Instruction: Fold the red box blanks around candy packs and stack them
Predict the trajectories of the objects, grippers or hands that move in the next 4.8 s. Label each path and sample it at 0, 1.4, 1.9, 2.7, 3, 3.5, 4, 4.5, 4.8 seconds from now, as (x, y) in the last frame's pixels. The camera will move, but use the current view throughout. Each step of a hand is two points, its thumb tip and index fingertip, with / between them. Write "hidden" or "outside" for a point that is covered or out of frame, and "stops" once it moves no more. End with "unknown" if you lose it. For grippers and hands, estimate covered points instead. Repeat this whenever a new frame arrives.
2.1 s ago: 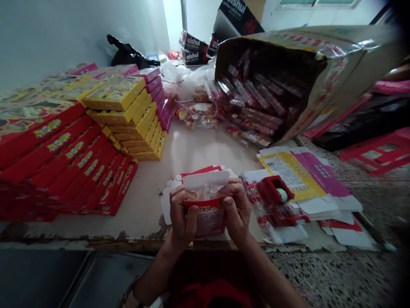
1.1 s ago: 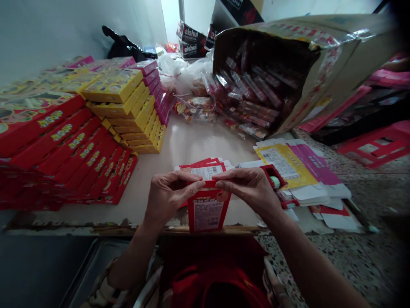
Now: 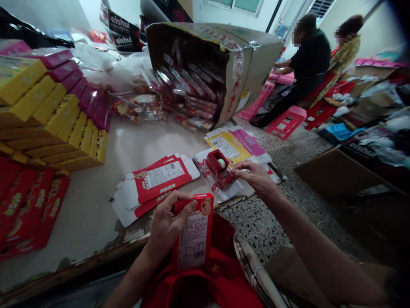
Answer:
red candy box: (193, 233) (208, 248) (68, 199) (77, 199) stops
red candy box: (161, 178) (161, 178) (161, 178) (166, 177) (161, 185) (168, 193) (190, 205) (173, 195) (173, 204)
left hand: (194, 201)/(191, 201) (222, 231)/(211, 206) (51, 235)/(62, 214) (164, 188)/(159, 168) (160, 181)/(157, 173) (168, 189)/(162, 191) (175, 216)/(175, 210) (177, 183)/(168, 190) (163, 194)/(152, 195)
right hand: (230, 171)/(233, 173) (213, 216)/(213, 201) (182, 212)/(189, 214) (184, 184)/(188, 181) (180, 179)/(189, 163) (179, 193)/(194, 175) (190, 219)/(179, 215) (187, 195)/(196, 180) (181, 188)/(187, 164)

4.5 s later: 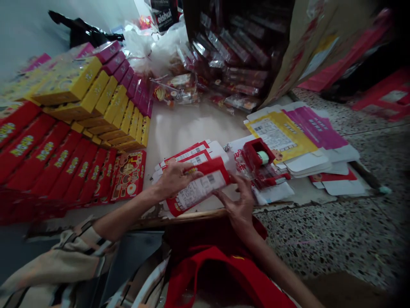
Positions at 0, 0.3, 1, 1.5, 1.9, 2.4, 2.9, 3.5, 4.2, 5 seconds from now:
red candy box: (197, 187) (196, 199) (197, 221) (190, 215) (194, 224) (197, 210) (219, 233) (230, 233) (218, 237) (162, 165)
clear candy pack: (175, 91) (175, 91) (175, 91) (175, 91) (175, 91) (175, 91) (175, 91) (175, 91) (175, 91) (166, 89)
left hand: (204, 174)/(194, 179) (186, 186)/(177, 184) (181, 178)/(180, 169) (187, 177)/(182, 181) (192, 198)/(186, 191) (195, 168)/(187, 167) (226, 187)/(222, 189) (248, 187)/(238, 191) (242, 224)/(233, 200) (147, 175)/(153, 175)
right hand: (214, 188)/(226, 173) (206, 182)/(217, 154) (206, 172)/(210, 172) (197, 176)/(202, 177) (203, 195)/(207, 189) (281, 172)/(279, 174) (294, 185)/(295, 189) (299, 191)/(308, 199) (240, 203)/(239, 196) (164, 98)/(163, 91)

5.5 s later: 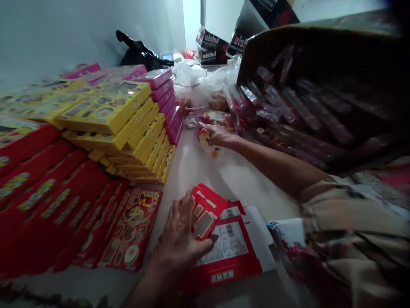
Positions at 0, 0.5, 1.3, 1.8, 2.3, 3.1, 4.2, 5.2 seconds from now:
red candy box: (202, 216) (191, 283) (230, 299) outside outside outside hidden hidden
clear candy pack: (211, 137) (232, 170) outside outside outside outside hidden hidden
left hand: (209, 234)/(193, 188) outside/(172, 222) (233, 297)/(260, 256) outside/(257, 261) unknown

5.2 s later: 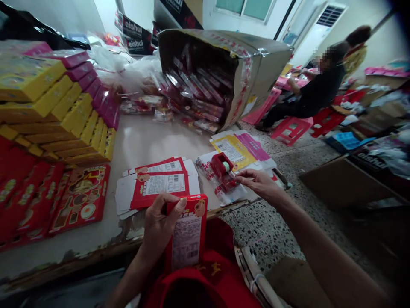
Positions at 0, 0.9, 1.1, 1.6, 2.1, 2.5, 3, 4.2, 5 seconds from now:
red candy box: (187, 233) (205, 232) (206, 232) (200, 241) (85, 196) (69, 196) (75, 190) stops
red candy box: (160, 187) (160, 187) (160, 187) (160, 187) (160, 187) (160, 187) (164, 191) (173, 189) (175, 225)
left hand: (182, 200)/(179, 204) (211, 197)/(208, 203) (213, 190)/(212, 202) (225, 219)/(215, 208) (62, 234)/(73, 215) (80, 224)/(91, 203) (172, 189)/(170, 179) (170, 169)/(168, 172) (157, 194)/(159, 197)
right hand: (237, 178)/(237, 180) (244, 189)/(248, 194) (239, 203)/(242, 207) (219, 211)/(221, 203) (190, 202)/(195, 204) (187, 205)/(192, 206) (192, 190)/(198, 184) (182, 198)/(200, 171) (185, 187)/(183, 194)

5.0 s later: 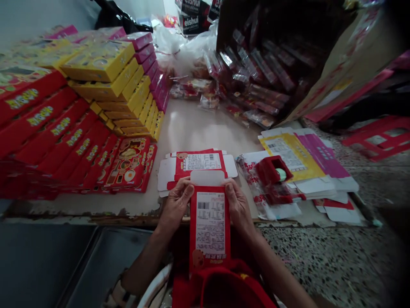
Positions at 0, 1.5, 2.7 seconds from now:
red candy box: (209, 224) (222, 215) (251, 236)
left hand: (195, 185)/(195, 187) (212, 174)/(208, 170) (272, 191)/(260, 196)
right hand: (224, 186)/(220, 191) (306, 186)/(299, 184) (315, 218)/(315, 222)

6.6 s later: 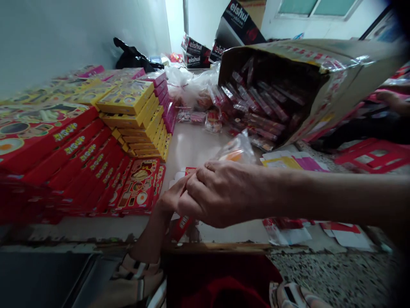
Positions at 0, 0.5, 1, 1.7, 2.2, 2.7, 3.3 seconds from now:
red candy box: hidden (181, 212) (169, 211) (151, 211) (157, 213) (161, 215) (157, 226)
clear candy pack: (229, 157) (185, 178) (167, 191) (143, 202) (157, 200) (159, 200) hidden
right hand: (187, 208)/(195, 204) (208, 174)/(192, 155) (179, 197)/(176, 196) (150, 216)/(151, 216) (179, 205)/(176, 186) (178, 203)/(174, 205) (168, 208)/(157, 201)

